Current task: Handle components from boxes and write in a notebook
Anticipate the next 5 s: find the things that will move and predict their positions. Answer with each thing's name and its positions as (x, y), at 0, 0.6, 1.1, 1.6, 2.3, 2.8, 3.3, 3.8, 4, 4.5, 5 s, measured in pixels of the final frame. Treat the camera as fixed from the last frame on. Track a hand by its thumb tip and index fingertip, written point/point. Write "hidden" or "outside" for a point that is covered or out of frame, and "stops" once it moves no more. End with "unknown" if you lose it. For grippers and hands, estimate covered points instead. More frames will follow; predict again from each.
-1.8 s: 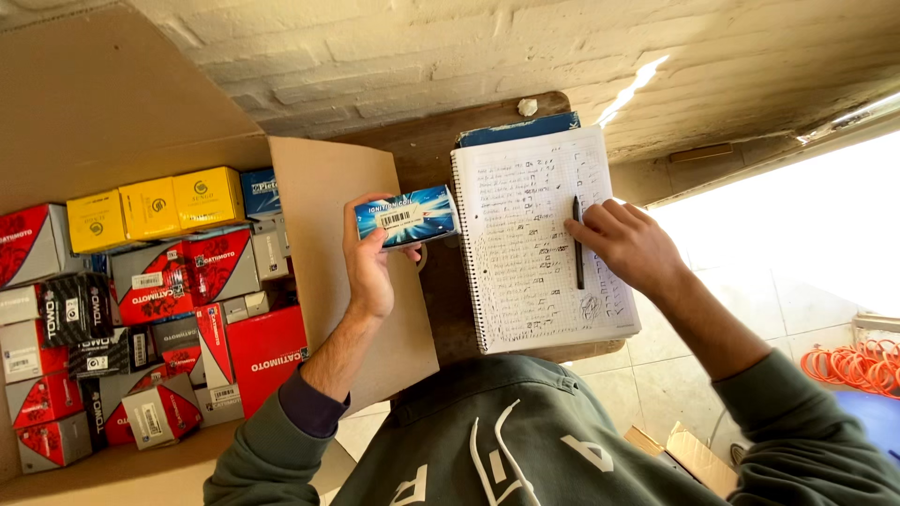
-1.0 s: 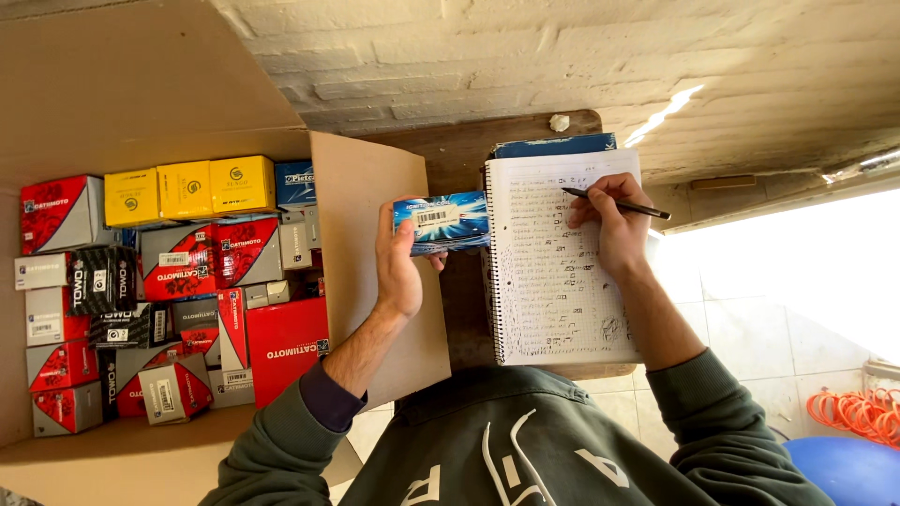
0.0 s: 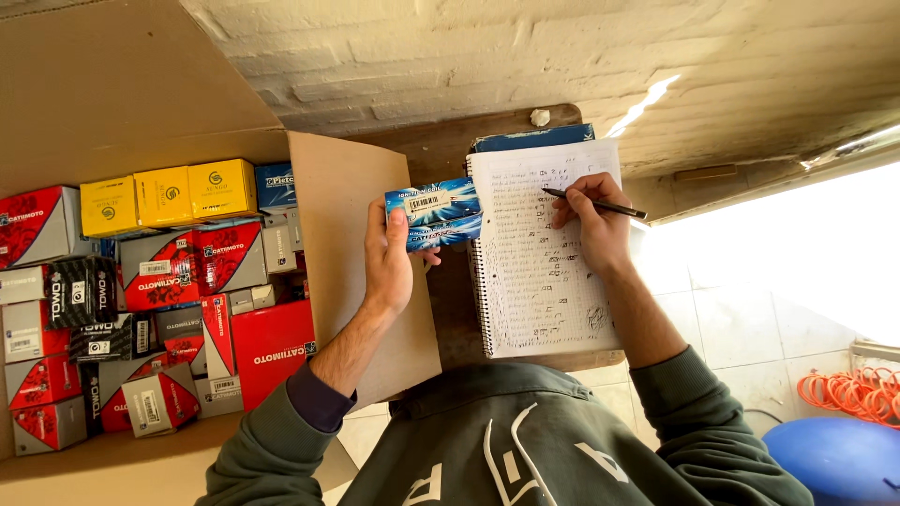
black pen: (595, 202) (617, 211) (613, 210) (592, 206) (592, 217) (593, 218) (594, 216) (601, 238) (603, 249) (628, 314) (624, 313)
right hand: (570, 192)/(570, 191) (602, 210)/(589, 184) (592, 202)/(582, 195) (562, 201)/(558, 192) (600, 194)/(564, 200) (590, 197)/(564, 202) (593, 195)/(568, 199) (598, 218)/(573, 220) (599, 231)/(575, 233) (592, 308)/(592, 301) (586, 306)/(590, 301)

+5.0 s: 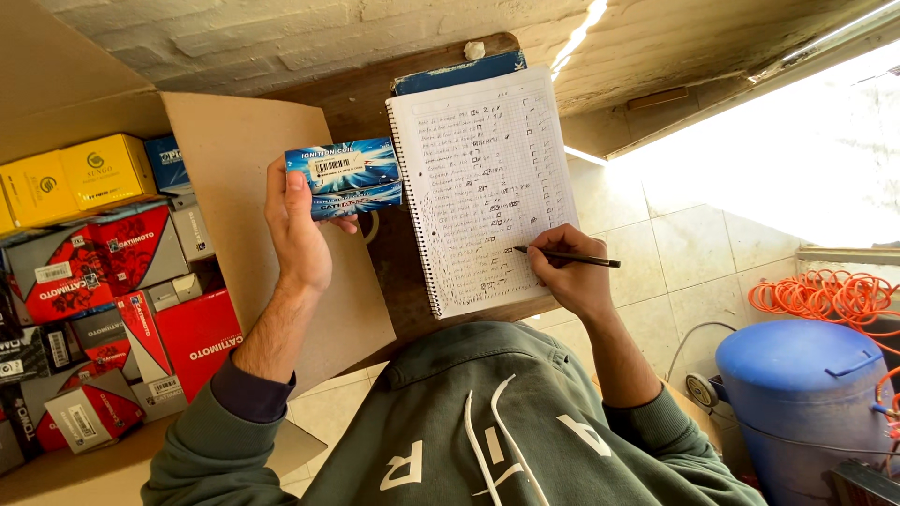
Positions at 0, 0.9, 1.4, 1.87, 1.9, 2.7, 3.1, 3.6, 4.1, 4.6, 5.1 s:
blue patterned parts box: (345, 177) (346, 178) (348, 178) (349, 177) (350, 177) (252, 505) outside outside outside outside outside
black pen: (567, 256) (568, 253) (566, 253) (585, 243) (583, 239) (487, 218) stops
left hand: (291, 177)/(312, 163) (292, 176)/(313, 162) (295, 176)/(314, 161) (296, 175)/(314, 160) (296, 173)/(315, 160) outside/(206, 504) outside outside outside outside outside
right hand: (529, 252)/(533, 247) (529, 250)/(535, 246) (527, 251)/(532, 247) (546, 230)/(551, 223) (549, 224)/(555, 216) (236, 475)/(174, 405) outside outside outside outside outside

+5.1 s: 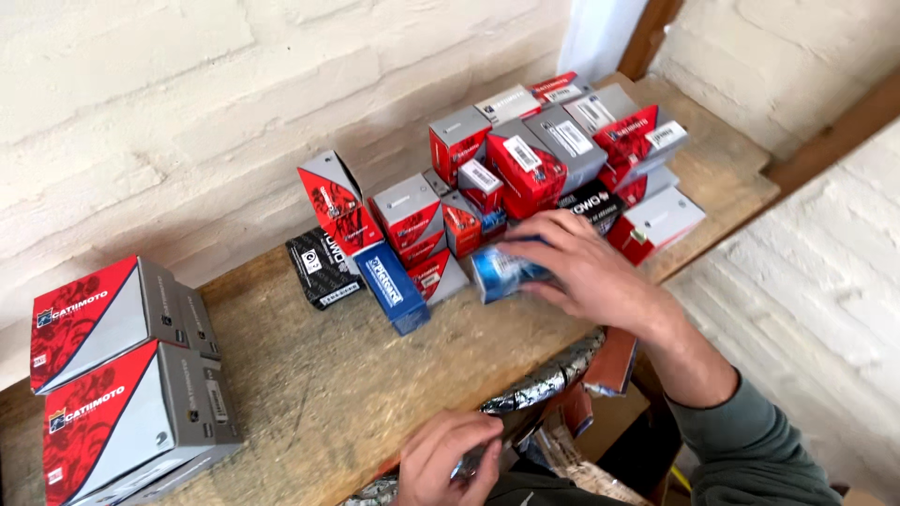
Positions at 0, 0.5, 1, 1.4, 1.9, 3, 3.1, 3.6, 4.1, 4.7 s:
blue patterned parts box: (509, 268) (502, 245) (504, 245) (508, 247) (508, 247) hidden hidden hidden hidden hidden
left hand: (500, 438)/(498, 426) (511, 376)/(519, 376) (514, 382)/(517, 375) (532, 466)/(537, 469) outside outside outside outside outside outside
right hand: (518, 293)/(497, 248) (526, 260)/(499, 250) (526, 268)/(514, 247) (556, 413)/(556, 406) outside outside outside outside outside outside

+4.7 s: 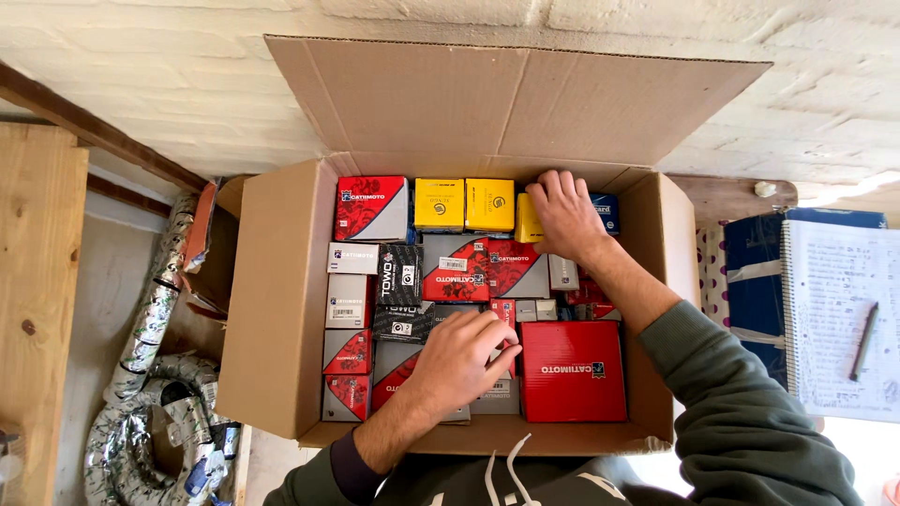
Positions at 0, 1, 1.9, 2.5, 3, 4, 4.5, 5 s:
yellow piston kit box: (533, 216) (793, 333) (887, 341) (886, 378) (792, 398) outside outside outside
yellow packet of piston rings: hidden hidden hidden hidden (773, 394) outside outside (884, 305)
left hand: (513, 347)/(511, 344) (764, 297)/(755, 290) (799, 297)/(846, 316) (897, 405)/(818, 303) (754, 407)/(725, 320) outside (864, 356)/(832, 323) (825, 370)/(801, 333)
right hand: (541, 247)/(532, 193) (786, 389)/(846, 350) (894, 359)/outside (836, 402)/(860, 318) (785, 423)/(770, 340) outside outside (862, 322)/(896, 291)

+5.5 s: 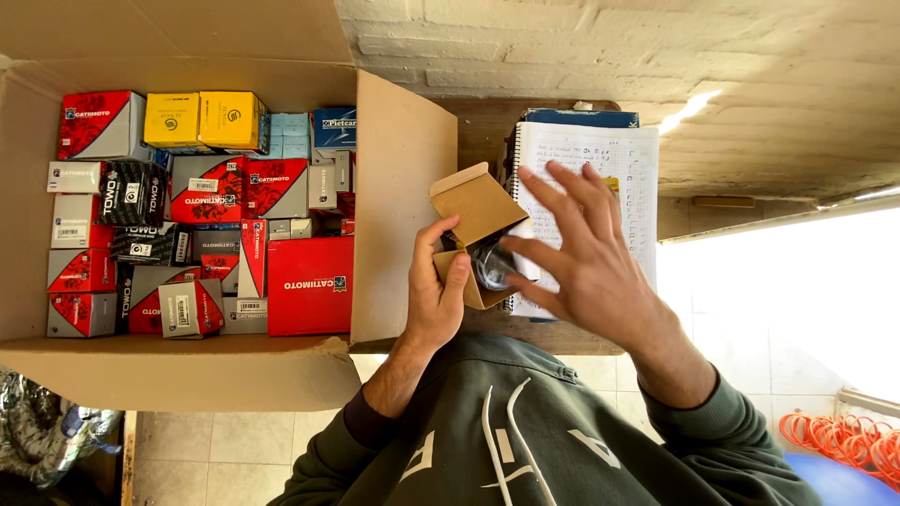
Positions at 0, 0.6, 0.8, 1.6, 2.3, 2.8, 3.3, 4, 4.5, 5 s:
yellow piston kit box: (482, 263) (504, 269) (518, 256) (595, 206) (595, 206) (595, 206) (595, 206) (595, 206) (595, 206) (576, 221)
piston in clear plastic bag: (495, 267) (522, 271) (539, 256) (593, 230) (569, 265) (537, 235) (543, 242) (539, 263) (602, 228) (575, 238)
left hand: (464, 256)/(456, 220) (491, 252)/(483, 215) (503, 240)/(498, 207) (560, 254)/(541, 184) (583, 312)/(562, 217) (547, 265)/(533, 210) (552, 279)/(528, 217) (566, 288)/(528, 249) (581, 268)/(546, 200) (571, 276)/(542, 227)
right hand: (498, 274)/(504, 246) (518, 244)/(529, 248) (551, 229)/(555, 233) (602, 222)/(596, 218) (571, 236)/(551, 228) (612, 241)/(585, 213) (589, 253)/(617, 255) (546, 302)/(572, 263) (599, 254)/(663, 197) (569, 256)/(604, 226)

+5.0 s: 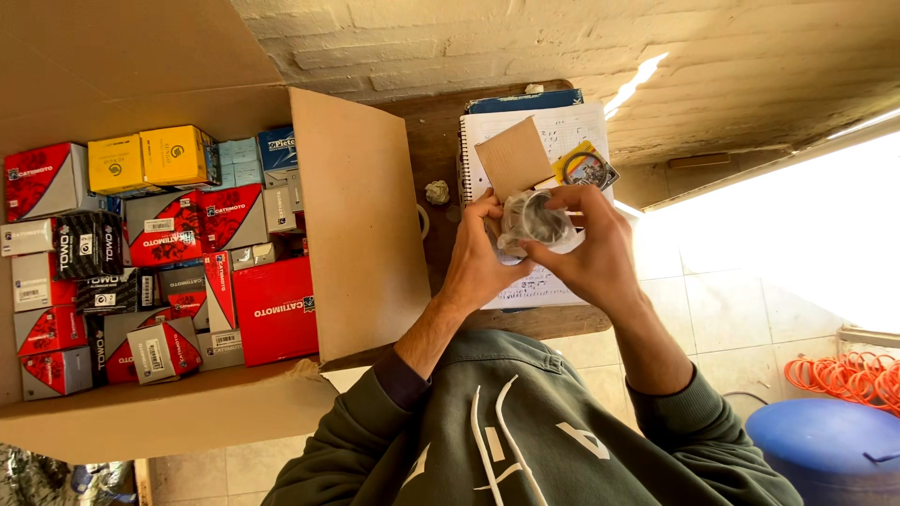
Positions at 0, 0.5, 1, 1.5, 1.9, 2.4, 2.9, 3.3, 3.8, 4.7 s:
yellow piston kit box: (517, 208) (516, 222) (516, 223) (529, 228) (553, 228) (533, 229) (526, 225) (523, 226) (522, 227) (528, 235)
yellow packet of piston rings: (584, 169) (584, 169) (584, 169) (600, 164) (618, 166) (595, 195) (526, 225) (524, 237) stops
piston in clear plastic bag: (533, 222) (515, 235) (515, 237) (514, 241) (514, 241) (514, 241) hidden hidden hidden hidden
left hand: (535, 261)/(498, 217) (513, 271)/(488, 212) (512, 271)/(494, 202) (509, 271)/(497, 200) (517, 274)/(492, 205) (516, 274)/(487, 207) (510, 277)/(483, 210) (507, 277)/(483, 210) (507, 278)/(485, 208) (508, 274)/(510, 194)
right hand: (526, 243)/(555, 207) (510, 254)/(527, 233) (507, 260)/(524, 239) (579, 192)/(611, 155) (569, 201)/(594, 165) (540, 243)/(576, 204) (515, 262)/(533, 227) (531, 273)/(528, 240) (512, 267)/(508, 248) (548, 242)/(543, 224)

